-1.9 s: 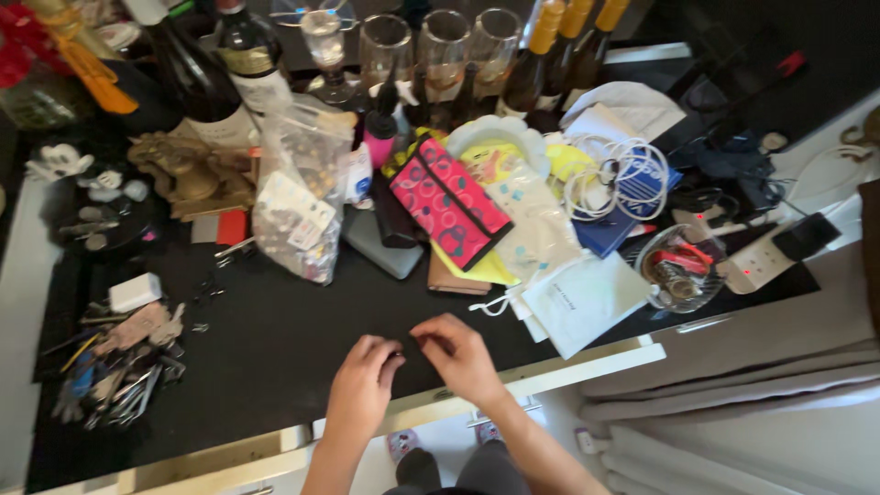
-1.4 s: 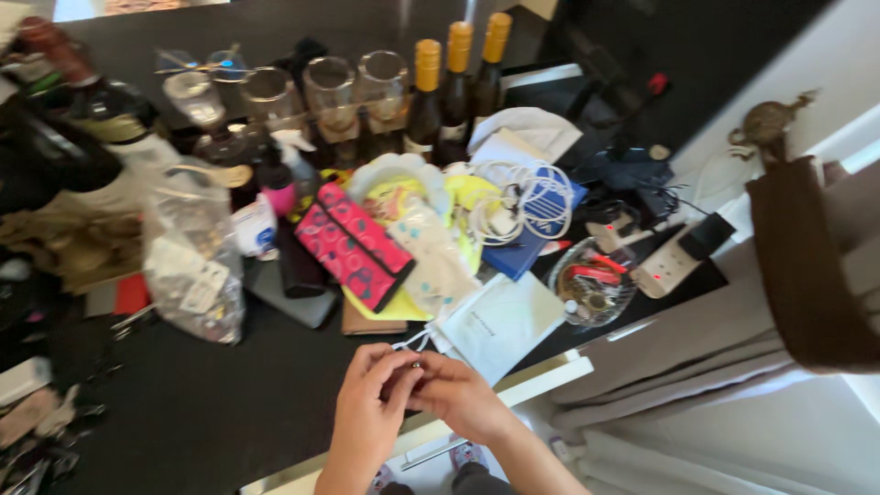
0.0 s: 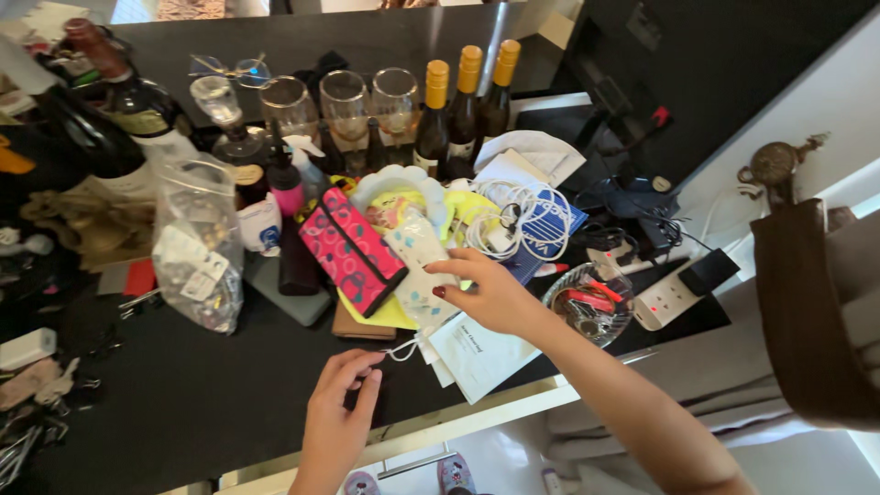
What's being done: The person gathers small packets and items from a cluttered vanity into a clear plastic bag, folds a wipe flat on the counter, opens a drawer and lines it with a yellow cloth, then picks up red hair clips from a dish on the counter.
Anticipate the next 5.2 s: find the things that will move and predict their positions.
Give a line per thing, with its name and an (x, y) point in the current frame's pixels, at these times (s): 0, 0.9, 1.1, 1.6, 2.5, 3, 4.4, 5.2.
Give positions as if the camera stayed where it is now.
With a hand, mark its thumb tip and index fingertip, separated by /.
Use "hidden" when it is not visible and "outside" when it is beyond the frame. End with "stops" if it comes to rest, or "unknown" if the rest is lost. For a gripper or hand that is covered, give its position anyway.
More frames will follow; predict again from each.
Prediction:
white wipes packet with blue print: (419, 271) (378, 346) (351, 352) (296, 380) (279, 381) (285, 378) (205, 402) (205, 402)
pink patterned wallet: (352, 252) (352, 252) (352, 252) (352, 252) (352, 252) (352, 252) (348, 252) (380, 253)
brown leather wallet: (360, 323) (360, 323) (360, 323) (360, 323) (360, 323) (360, 323) (360, 323) (389, 328)
left hand: (377, 375)/(380, 358) (281, 345)/(296, 309) (245, 341)/(259, 323) (154, 385)/(166, 397) (229, 422)/(219, 385) (234, 415)/(224, 376) (314, 353)/(310, 335) (368, 324)/(350, 313)
right hand: (440, 294)/(427, 268) (383, 346)/(367, 297) (344, 351)/(351, 291) (266, 383)/(266, 357) (250, 419)/(246, 374) (250, 414)/(245, 375) (352, 275)/(352, 256) (394, 283)/(383, 263)

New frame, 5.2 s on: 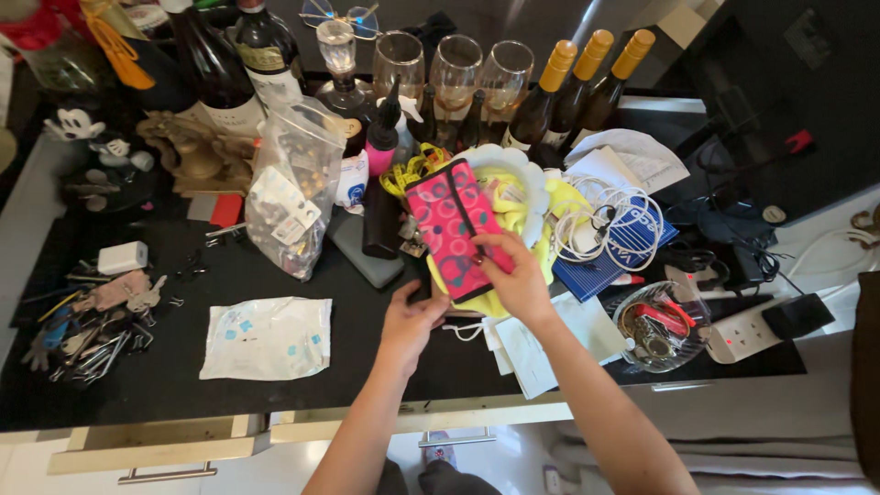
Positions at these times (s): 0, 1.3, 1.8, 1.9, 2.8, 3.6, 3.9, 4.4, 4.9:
white wipes packet with blue print: (268, 338) (268, 338) (297, 331) (295, 331) (315, 350) (299, 347) (288, 343) (261, 337) (261, 337)
pink patterned wallet: (459, 230) (356, 281) (198, 339) (198, 339) (252, 324) (220, 284) (224, 280) (221, 326) (221, 326)
brown leather wallet: (454, 305) (295, 344) (114, 387) (116, 383) (171, 327) (183, 330) (185, 326) (162, 326) (162, 326)
gray glasses case: (364, 250) (364, 250) (364, 250) (364, 250) (364, 250) (364, 250) (364, 250) (364, 250) (340, 255)
left hand: (443, 299)/(420, 284) (259, 357)/(283, 345) (70, 402)/(86, 372) (76, 395)/(89, 370) (202, 359)/(125, 308) (223, 353)/(146, 310) (230, 362)/(167, 312) (212, 343)/(145, 303) (210, 346)/(143, 303)
right hand: (482, 265)/(476, 243) (346, 362)/(359, 307) (251, 372)/(223, 361) (256, 378)/(232, 356) (270, 400)/(279, 354) (254, 393)/(264, 347) (250, 386)/(252, 351) (275, 321)/(273, 293) (320, 287)/(320, 257)

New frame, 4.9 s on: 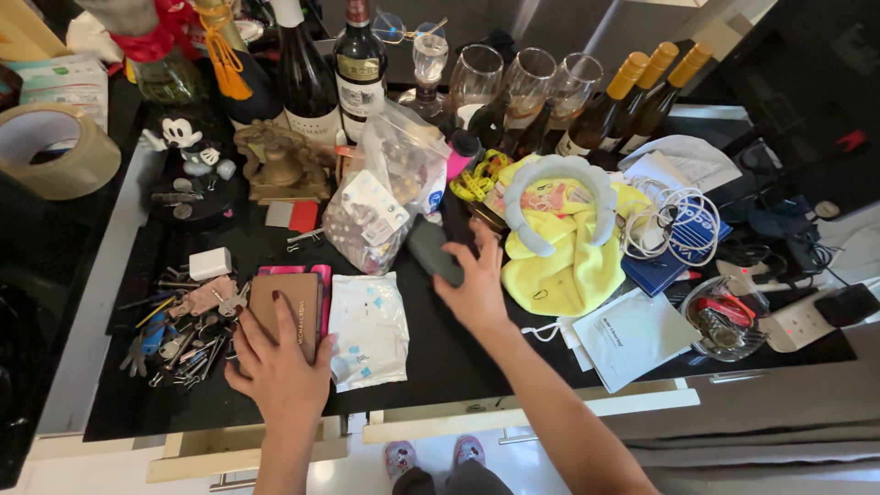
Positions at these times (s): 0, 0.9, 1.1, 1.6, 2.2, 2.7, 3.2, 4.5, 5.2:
gray glasses case: (435, 252) (427, 301) (434, 299) (445, 303) stops
long black case: (458, 224) (466, 324) (471, 322) (473, 314) stops
white and blue tissue pack: (433, 195) (433, 195) (433, 195) (433, 195) (457, 197) (549, 284) (348, 207) (283, 220) (283, 220)
clear zip bag of small items: (384, 190) (384, 190) (384, 190) (384, 190) (384, 190) (384, 190) (384, 190) (403, 166) (409, 181)
small clear jewelry packets: (491, 237) (491, 237) (491, 237) (491, 237) (491, 237) (491, 237) (491, 237) (463, 227) (500, 208)
left hand: (334, 338)/(278, 296) (464, 351)/(436, 313) (459, 348)/(439, 310) (478, 329)/(441, 287) (493, 323)/(460, 277) (579, 308)/(523, 256) (362, 226)/(346, 204) (419, 214)/(385, 162) (431, 127)/(425, 119)
right hand: (439, 278)/(446, 248) (470, 373)/(472, 353) (477, 375)/(479, 350) (495, 295)/(493, 269) (480, 238)/(476, 220) (569, 276)/(571, 263) (491, 283)/(479, 276) (481, 250)/(453, 225) (541, 194)/(517, 168)

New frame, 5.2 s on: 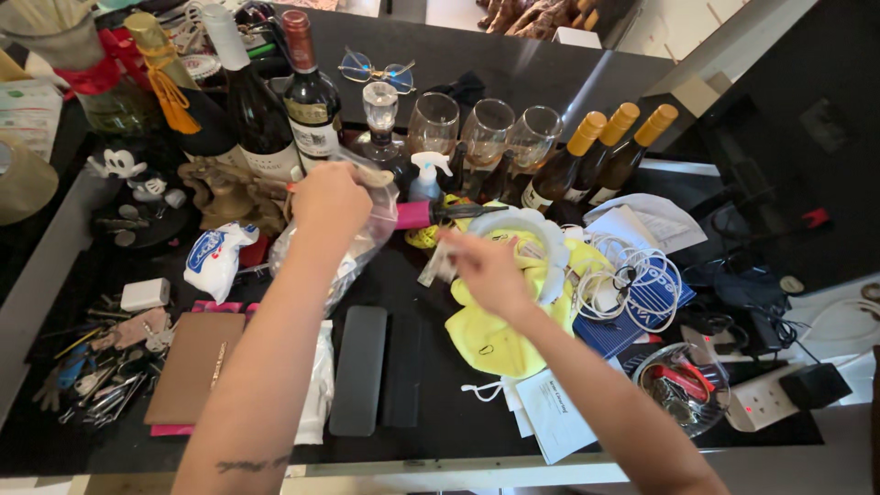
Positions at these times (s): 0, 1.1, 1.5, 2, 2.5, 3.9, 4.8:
clear zip bag of small items: (337, 234) (348, 240) (348, 243) (339, 245) (356, 209) (372, 211) (372, 211)
light blue scalloped headband: (520, 231) (520, 231) (520, 231) (520, 231) (520, 231) (360, 270) (199, 221)
left hand: (356, 185)/(354, 175) (344, 213)/(339, 165) (338, 215)/(335, 168) (333, 211)/(323, 166) (336, 177)/(311, 129) (313, 368)/(306, 318) (164, 271)/(83, 260)
right hand: (466, 260)/(443, 232) (430, 275)/(414, 269) (427, 276)/(418, 274) (438, 165)/(434, 153) (454, 181)/(438, 163) (404, 298)/(412, 243) (378, 368)/(381, 341)

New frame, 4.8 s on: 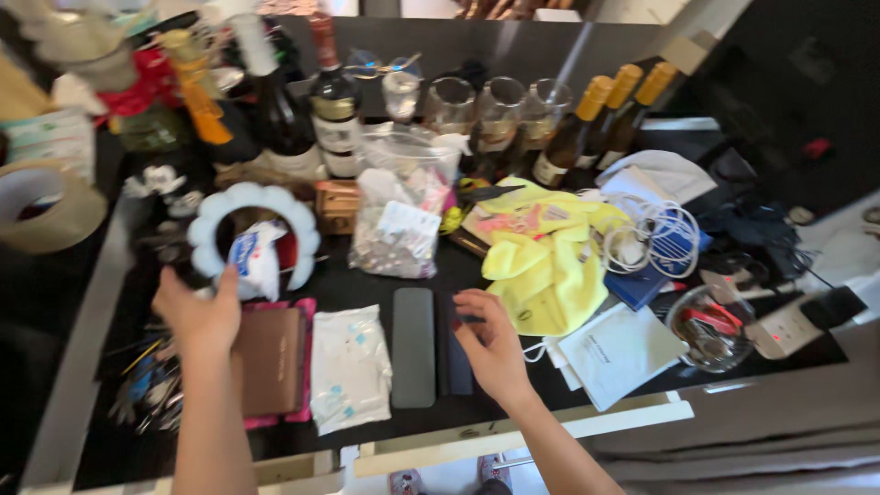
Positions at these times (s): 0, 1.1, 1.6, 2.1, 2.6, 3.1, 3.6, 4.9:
yellow cloth: (547, 257) (684, 201) (611, 183) (620, 237) (524, 343) (550, 352) (515, 405) outside
pink flower and pearl necklace: (520, 220) hidden hidden hidden hidden hidden (552, 322) (532, 307)
left hand: (233, 268)/(160, 265) (655, 252)/(588, 182) (587, 171)/(584, 150) (563, 231)/(590, 196) (446, 339)/(488, 311) (488, 323)/(523, 305) (435, 357)/(476, 299) outside/(287, 423)
right hand: (455, 325)/(455, 299) (734, 168)/(715, 178) (770, 237)/(762, 216) (686, 289)/(662, 248) (617, 349)/(566, 322) (641, 334)/(603, 314) (617, 339)/(614, 329) (566, 334)/(556, 303)

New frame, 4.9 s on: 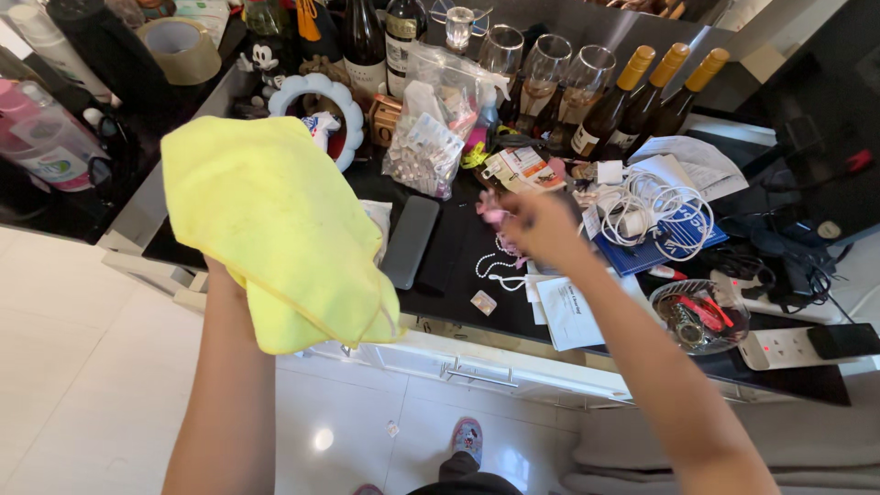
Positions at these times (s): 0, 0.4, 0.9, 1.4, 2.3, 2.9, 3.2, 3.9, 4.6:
yellow cloth: (275, 231) (251, 252) (243, 261) (328, 223) (411, 213) (299, 304) (173, 363) (131, 433) (503, 486)
small square earring packet: (483, 301) (479, 304) (472, 301) (480, 217) (496, 51) hidden hidden hidden hidden
left hand: (209, 158)/(240, 123) (187, 185)/(214, 148) (198, 198)/(218, 167) (312, 190)/(313, 174) (406, 213)/(383, 184) (265, 284)/(256, 250) (216, 389)/(138, 338) outside (457, 425)/(453, 369)
right hand: (504, 230)/(504, 204) (482, 309)/(484, 292) (472, 295)/(473, 281) (488, 300)/(469, 286) (485, 46)/(483, 30) (319, 260)/(294, 239) (205, 344)/(146, 332) (321, 354)/(302, 343) (531, 451)/(526, 435)

